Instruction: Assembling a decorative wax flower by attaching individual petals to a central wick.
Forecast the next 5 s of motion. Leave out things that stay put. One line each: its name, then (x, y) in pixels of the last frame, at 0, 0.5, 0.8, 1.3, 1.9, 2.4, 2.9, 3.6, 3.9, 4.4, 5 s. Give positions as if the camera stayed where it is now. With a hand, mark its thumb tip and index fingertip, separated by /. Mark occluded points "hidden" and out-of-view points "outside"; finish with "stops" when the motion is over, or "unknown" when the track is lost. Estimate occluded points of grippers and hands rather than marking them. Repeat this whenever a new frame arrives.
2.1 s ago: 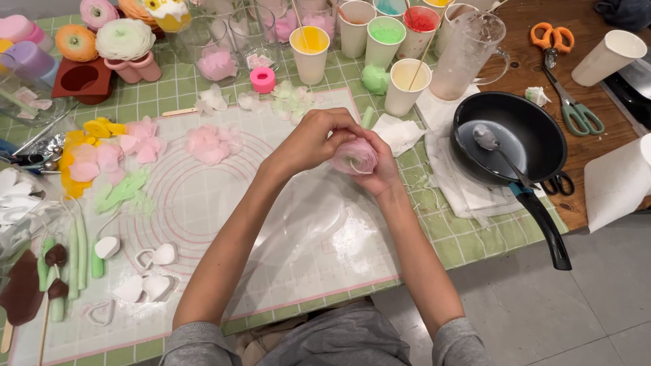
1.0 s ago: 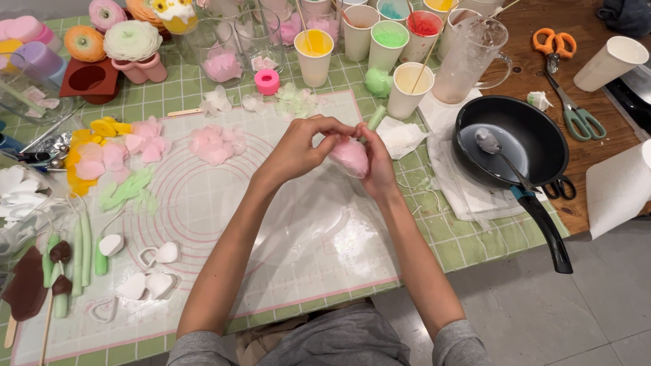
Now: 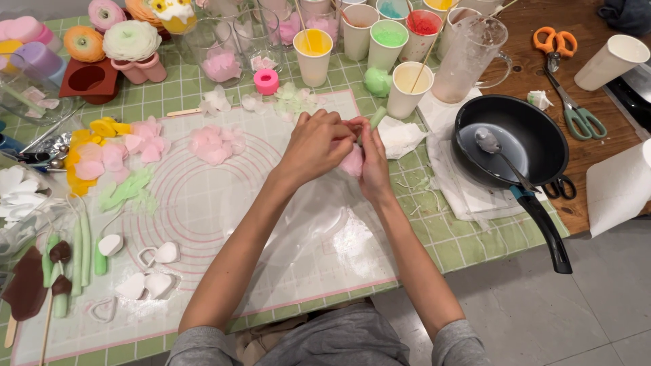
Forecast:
pink wax flower with green stem: (352, 161) (350, 155) (350, 155) (359, 157) (360, 155) (357, 151) (361, 148) (397, 134) (398, 128) (370, 148) (355, 146)
left hand: (347, 144)/(350, 143) (342, 128)/(351, 131) (344, 126)/(348, 129) (355, 143)/(362, 135) (361, 127)/(371, 105) (348, 110)/(360, 86) (351, 100)/(359, 84) (382, 148)/(389, 119) (390, 144)/(395, 128) (381, 130)/(382, 115) (326, 119)/(326, 114)
right hand: (368, 126)/(352, 121) (373, 124)/(355, 116) (375, 123)/(355, 115) (379, 121)/(360, 111) (381, 122)/(363, 111) (379, 120)/(357, 113) (372, 126)/(345, 117) (418, 119)/(387, 104) (416, 122)/(392, 105) (389, 127)/(356, 123) (366, 130)/(341, 128)

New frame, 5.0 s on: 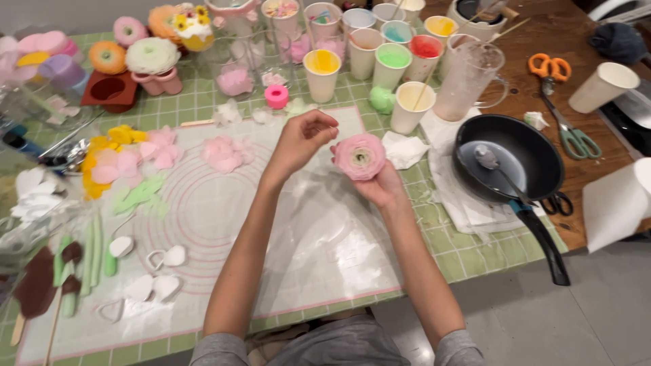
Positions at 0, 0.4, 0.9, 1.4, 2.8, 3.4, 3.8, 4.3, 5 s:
pink wax flower with green stem: (360, 157) (366, 164) (358, 172) (357, 169) (379, 147) (381, 145) (384, 141) (385, 141) (378, 146)
left hand: (334, 130)/(334, 125) (348, 149)/(345, 140) (343, 158)/(343, 145) (339, 147)/(340, 142) (383, 170)/(375, 119) (381, 176)/(370, 111) (378, 169)/(367, 115) (377, 172)/(367, 114) (246, 98)/(245, 89)
right hand: (370, 142)/(347, 139) (379, 139)/(353, 137) (366, 144)/(339, 144) (368, 144)/(342, 149) (391, 140)/(371, 128) (392, 146)/(374, 131) (398, 142)/(377, 124) (399, 142)/(378, 123) (388, 138)/(369, 127)

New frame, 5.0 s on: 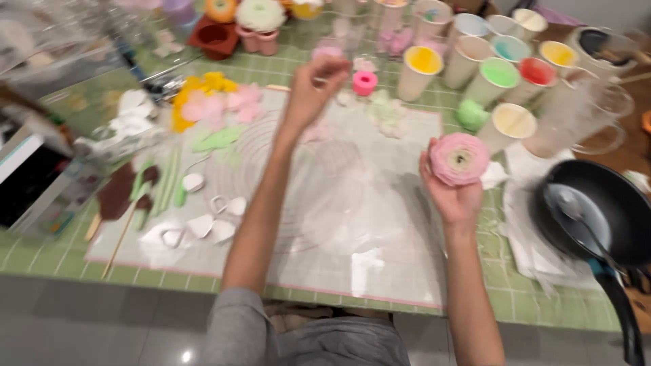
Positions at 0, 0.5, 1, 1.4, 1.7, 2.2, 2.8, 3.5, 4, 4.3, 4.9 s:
pink wax flower with green stem: (459, 160) (438, 161) (421, 165) (431, 167) (415, 164) (413, 159) (421, 171) (439, 177) stops
thin pink wax petal: (217, 107) (217, 105) (218, 103) hidden hidden hidden hidden (468, 142) (454, 161) (453, 162) (450, 165)
left hand: (345, 76)/(346, 66) (210, 109)/(206, 97) (217, 100)/(211, 95) (460, 87)/(458, 79) (586, 186)/(586, 186) (561, 191)/(566, 190) (593, 189)/(592, 195) (476, 139)/(479, 137) (451, 160)/(461, 160) (445, 160)/(457, 162) (444, 162)/(452, 162)
right hand: (472, 154)/(455, 137) (450, 154)/(439, 141) (439, 157)/(423, 150) (450, 159)/(430, 147) (458, 161)/(441, 148) (441, 152)/(424, 139) (444, 158)/(424, 152) (469, 157)/(453, 153) (464, 155)/(445, 149) (458, 159)/(439, 154) (465, 157)/(448, 157)

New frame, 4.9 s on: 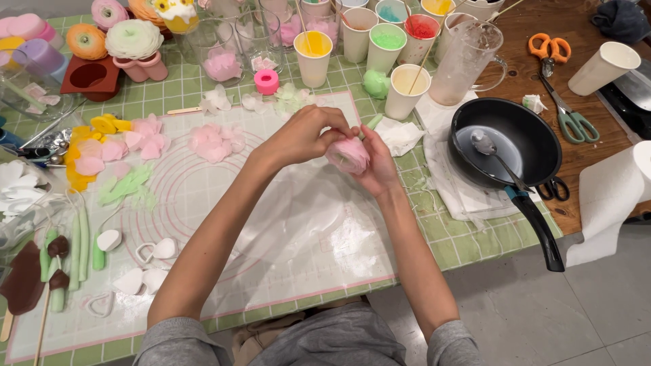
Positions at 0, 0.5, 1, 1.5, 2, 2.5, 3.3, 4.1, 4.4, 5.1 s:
pink wax flower with green stem: (348, 156) (348, 156) (348, 155) (352, 143) (365, 140) (362, 143) (358, 145) (335, 145) stops
thin pink wax petal: (90, 149) (90, 149) (90, 149) (90, 149) (90, 149) (90, 149) (88, 148) (364, 59) (374, 108) (353, 115)
left hand: (339, 139)/(347, 137) (332, 145)/(343, 141) (342, 124)/(351, 124) (353, 111)/(363, 111) (344, 99)/(354, 95) (97, 110)/(98, 107) (92, 145)/(80, 144) (360, 61)/(366, 38) (368, 113)/(381, 100) (348, 118)/(363, 106)
right hand: (365, 127)/(350, 131) (356, 135)/(353, 135) (361, 132)/(342, 127) (371, 126)/(347, 116) (379, 124)/(357, 116) (367, 124)/(356, 123) (364, 129)/(349, 128) (354, 137)/(337, 128) (356, 139)/(339, 131) (361, 131)/(350, 126)

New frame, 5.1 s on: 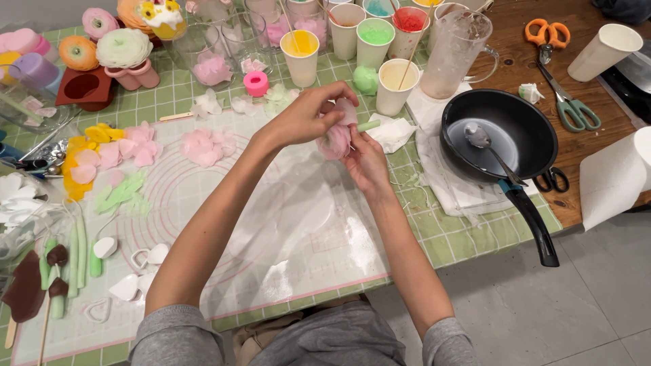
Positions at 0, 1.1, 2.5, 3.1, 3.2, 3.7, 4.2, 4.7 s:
pink wax flower with green stem: (334, 141) (331, 139) (330, 136) (334, 143) (334, 148) (331, 163) (323, 172) (329, 169)
thin pink wax petal: (345, 112) hidden hidden hidden hidden (357, 89) (306, 132) (314, 152)
left hand: (340, 115)/(354, 102) (487, 129)/(500, 117) (478, 129)/(482, 123) (481, 134)/(484, 136) (482, 130)/(487, 129) (354, 84)/(351, 80) (296, 131)/(296, 126) (313, 146)/(315, 140)
right hand: (356, 127)/(345, 123) (354, 126)/(343, 125) (351, 128)/(335, 125) (351, 130)/(338, 131) (349, 131)/(337, 131) (340, 133)/(326, 139) (331, 141)/(320, 137) (335, 143)/(321, 139)

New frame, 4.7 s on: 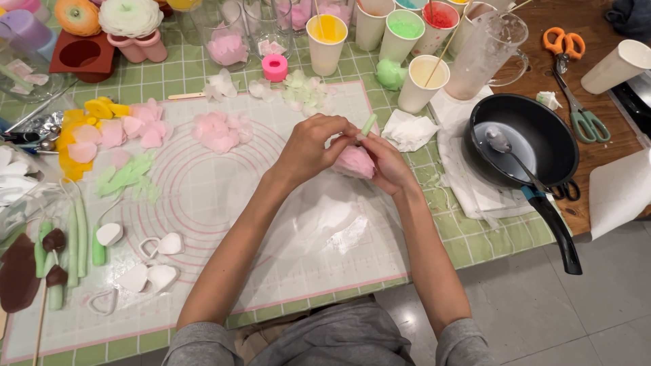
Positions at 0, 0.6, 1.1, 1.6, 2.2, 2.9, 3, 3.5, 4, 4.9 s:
pink wax flower with green stem: (354, 162) (352, 164) (349, 166) (346, 162) (351, 167) (352, 167) (350, 162) (354, 151) (358, 147) (358, 147)
left hand: (350, 139)/(352, 134) (340, 143)/(353, 142) (339, 142)/(351, 142) (341, 169)/(353, 147) (354, 148)/(350, 144) (354, 142)/(348, 141) (354, 143)/(343, 139) (365, 141)/(355, 127) (367, 134)/(364, 127) (375, 132)/(367, 127)
right hand: (363, 136)/(348, 131) (363, 136)/(344, 141) (361, 140)/(343, 144) (360, 143)/(349, 146) (367, 130)/(357, 136) (366, 132)/(354, 137) (368, 130)/(356, 133) (383, 125)/(372, 129) (389, 120)/(378, 124) (390, 120)/(379, 123)

